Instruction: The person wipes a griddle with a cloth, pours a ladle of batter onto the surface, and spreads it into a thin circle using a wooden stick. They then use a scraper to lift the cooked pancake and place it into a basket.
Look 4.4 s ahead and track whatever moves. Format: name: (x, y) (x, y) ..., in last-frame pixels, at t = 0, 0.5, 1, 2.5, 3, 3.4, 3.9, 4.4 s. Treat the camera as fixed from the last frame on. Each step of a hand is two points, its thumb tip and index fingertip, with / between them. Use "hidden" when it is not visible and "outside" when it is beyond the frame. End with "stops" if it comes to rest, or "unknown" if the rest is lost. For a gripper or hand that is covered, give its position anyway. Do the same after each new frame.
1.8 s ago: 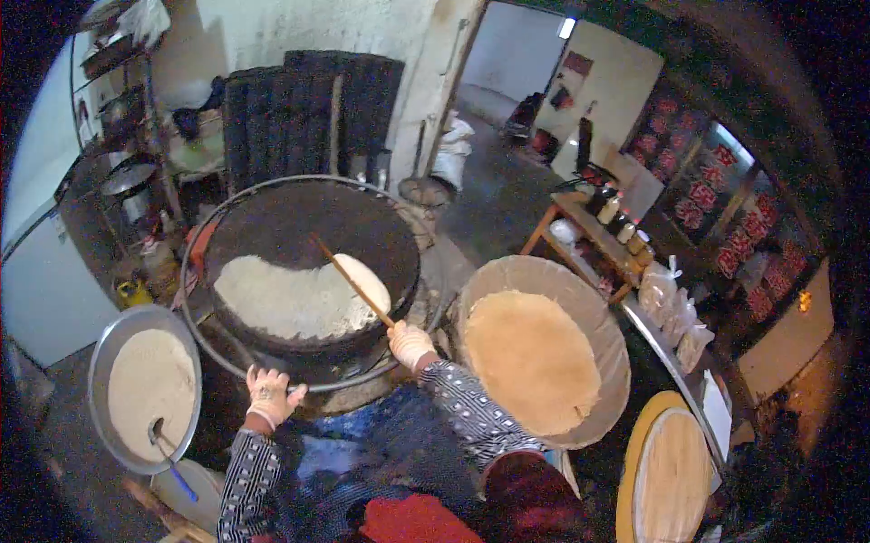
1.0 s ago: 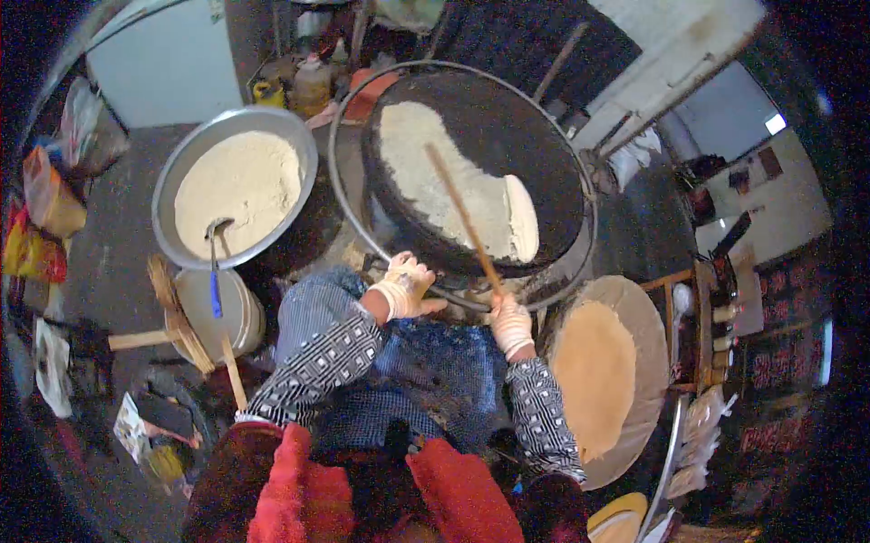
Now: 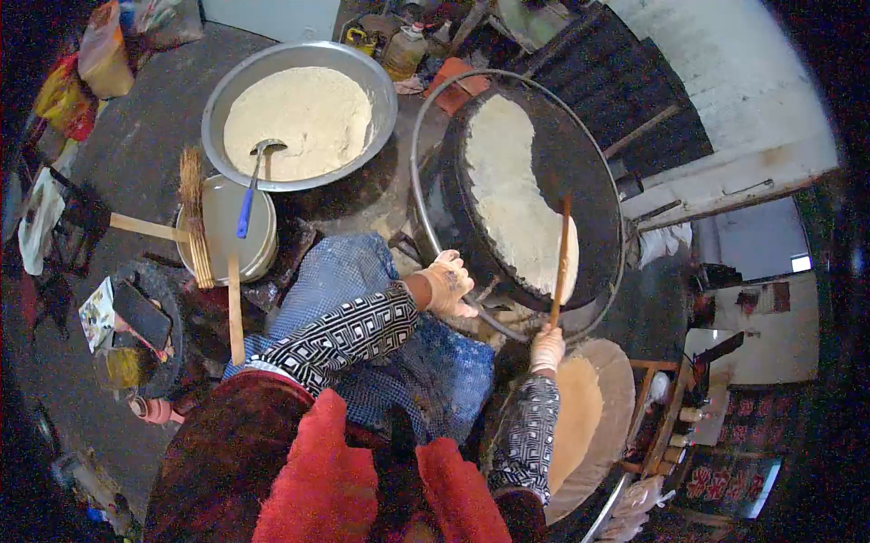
long wooden spreading stick: (561, 261) (530, 240) (564, 256) (565, 259) (546, 248) (553, 261) (540, 241) (569, 262)
round black griddle with metal ring handle: (527, 198) (531, 202) (553, 202) (542, 204) (536, 202) (531, 199) (534, 205) (551, 207)
left hand: (471, 314)/(458, 287) (456, 278)/(440, 263) (478, 316)/(467, 295) (472, 318)/(460, 289) (458, 283)/(440, 262) (486, 326)/(468, 300) (473, 319)/(460, 288) (461, 286)/(449, 267)
right hand: (544, 320)/(547, 329) (527, 321)/(533, 329) (536, 312)/(536, 314) (544, 321)/(548, 330) (543, 320)/(548, 327) (534, 325)/(538, 333) (529, 321)/(535, 326) (551, 318)/(549, 326)

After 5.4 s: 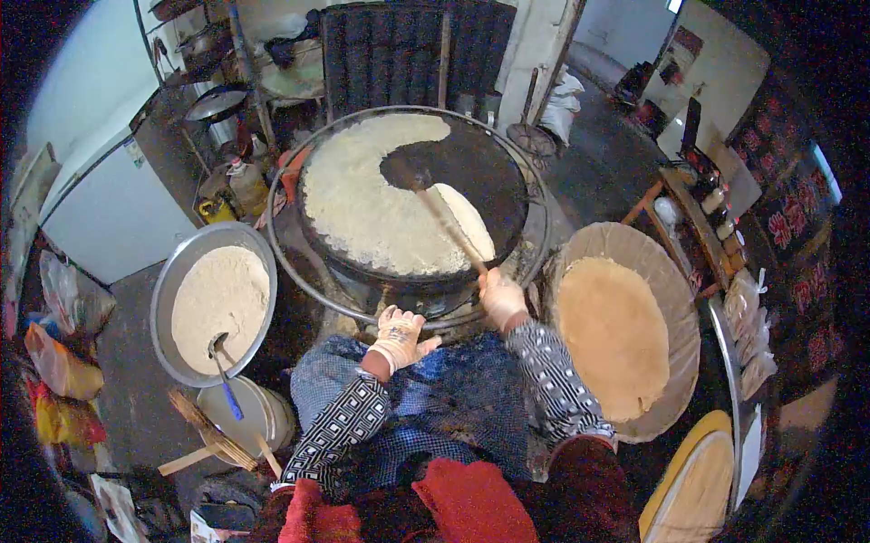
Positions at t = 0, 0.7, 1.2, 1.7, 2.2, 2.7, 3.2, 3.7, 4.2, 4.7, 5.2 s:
long wooden spreading stick: (451, 228) (419, 243) (456, 214) (464, 222) (457, 221) (463, 232) (443, 226) (463, 219) (442, 223) (466, 222) (453, 239)
round black griddle with metal ring handle: (412, 200) (402, 201) (395, 204) (386, 206) (380, 212) (384, 208) (385, 213) (385, 211) (388, 212) (406, 208) (410, 203)
left hand: (437, 342)/(418, 324) (418, 341)/(398, 323) (431, 342)/(410, 325) (403, 328)/(381, 326) (400, 322)/(381, 327) (439, 337)/(415, 324) (411, 335)/(389, 324) (436, 334)/(414, 325) (412, 329)/(390, 321) (379, 313)/(363, 303) (439, 336)/(419, 321)
right hand: (482, 283)/(490, 282) (481, 292)/(491, 292) (490, 278)/(500, 281) (501, 277)/(511, 280) (493, 283)/(505, 283) (499, 285)/(509, 289) (491, 281)/(501, 282) (498, 277)/(508, 279) (494, 277)/(505, 281) (497, 279)/(506, 281) (493, 288)/(503, 290)

